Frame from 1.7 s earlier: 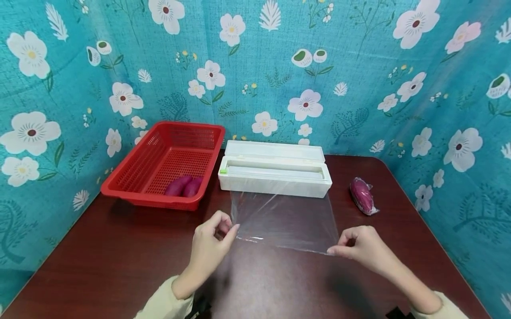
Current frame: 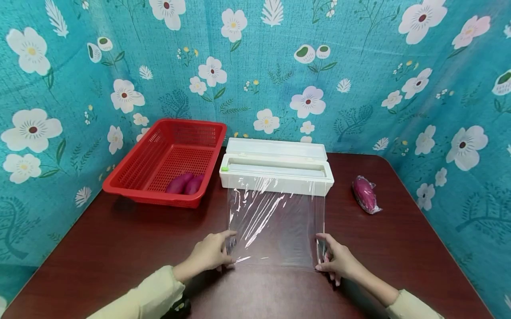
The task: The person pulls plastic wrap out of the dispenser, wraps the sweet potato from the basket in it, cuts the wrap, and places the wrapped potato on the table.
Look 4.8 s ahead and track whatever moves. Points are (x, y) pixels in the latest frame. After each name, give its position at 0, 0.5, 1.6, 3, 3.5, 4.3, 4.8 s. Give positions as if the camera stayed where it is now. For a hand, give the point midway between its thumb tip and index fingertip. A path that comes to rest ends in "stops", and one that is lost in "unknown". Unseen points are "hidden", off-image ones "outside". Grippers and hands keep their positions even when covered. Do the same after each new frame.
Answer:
purple sweet potato: (179, 183) (179, 183) (179, 183) (182, 181) (182, 181) (176, 158) (202, 156)
left hand: (240, 247) (239, 251) (217, 191) (184, 176) (187, 181) (179, 152) (205, 150)

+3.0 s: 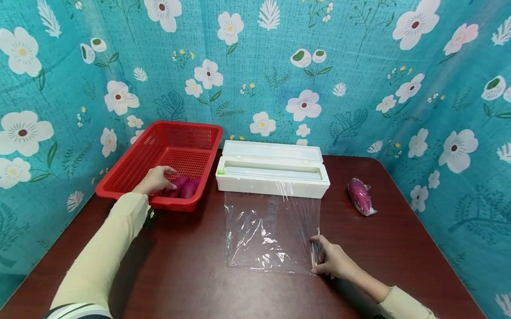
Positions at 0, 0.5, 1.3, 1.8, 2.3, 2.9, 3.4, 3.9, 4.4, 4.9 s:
purple sweet potato: (178, 184) (178, 184) (172, 161) (199, 159) (237, 179) (273, 225) (276, 237) (274, 236) (276, 240) (276, 240)
left hand: (180, 179) (182, 184) (175, 155) (201, 152) (242, 174) (278, 222) (282, 236) (279, 232) (272, 224) (242, 258)

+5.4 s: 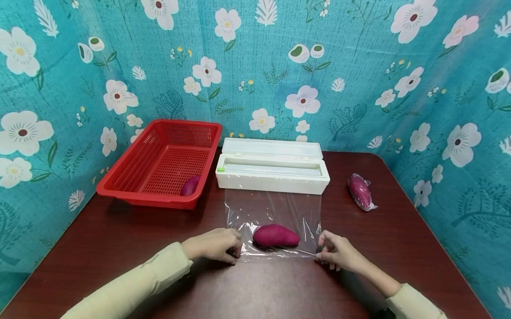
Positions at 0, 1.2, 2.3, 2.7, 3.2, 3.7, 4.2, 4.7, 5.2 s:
clear plastic wrap sheet: (275, 221) (275, 217) (277, 212) (276, 210) (276, 207) stops
purple sweet potato: (275, 237) (275, 237) (276, 225) (276, 221) stops
left hand: (239, 262) (244, 233) (246, 219) (248, 215) (250, 214) (256, 212) (261, 216) (258, 222) (259, 221)
right hand: (323, 253) (319, 243) (313, 224) (311, 221) (308, 218) (306, 217) (304, 217) (299, 217) (294, 220)

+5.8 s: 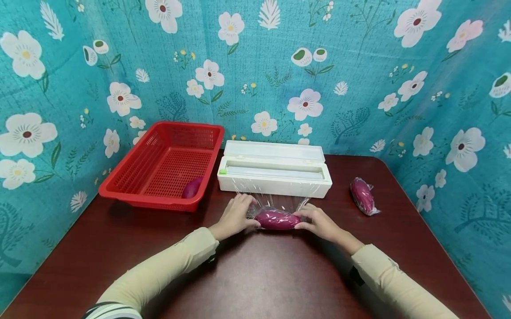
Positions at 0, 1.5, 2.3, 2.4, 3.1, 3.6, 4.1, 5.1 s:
clear plastic wrap sheet: (276, 208) (277, 202) (277, 194) (277, 192) (276, 185) (277, 189) (275, 190) (273, 193)
purple sweet potato: (277, 220) (278, 206) (277, 196) (277, 194) (276, 187) (277, 190) (275, 193) (275, 196)
left hand: (263, 215) (269, 207) (268, 193) (268, 191) (268, 187) (267, 192) (263, 194) (260, 194)
right hand: (297, 223) (296, 208) (293, 198) (294, 196) (293, 188) (294, 192) (293, 193) (294, 197)

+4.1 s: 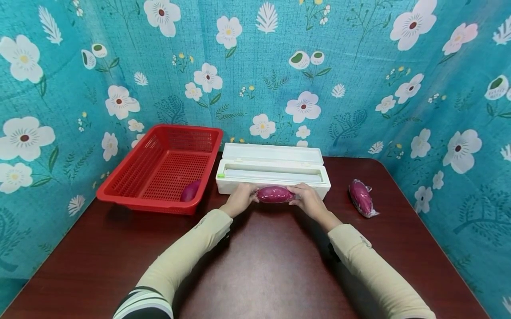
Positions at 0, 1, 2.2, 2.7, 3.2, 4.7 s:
purple sweet potato: (274, 195) (273, 198) (267, 202) (267, 200) (261, 199) (264, 198)
left hand: (262, 196) (259, 196) (232, 181) (233, 180) (231, 179) (224, 177)
right hand: (292, 195) (293, 199) (279, 193) (278, 194) (272, 192) (222, 175)

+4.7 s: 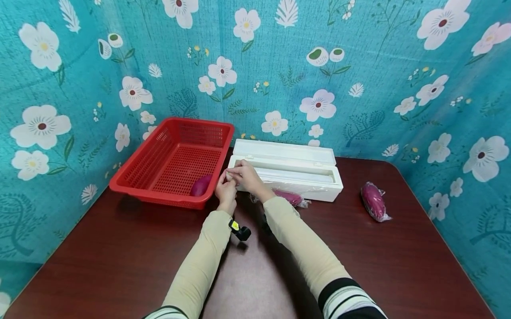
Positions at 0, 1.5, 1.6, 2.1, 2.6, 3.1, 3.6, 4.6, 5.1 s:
green sliding cutter: hidden hidden hidden (240, 173) (251, 175) (255, 176) (283, 178) (288, 178) (305, 180)
right hand: (233, 172) (236, 173) (237, 173) (245, 174) (255, 174) (261, 175) (288, 178) (293, 179) (311, 181)

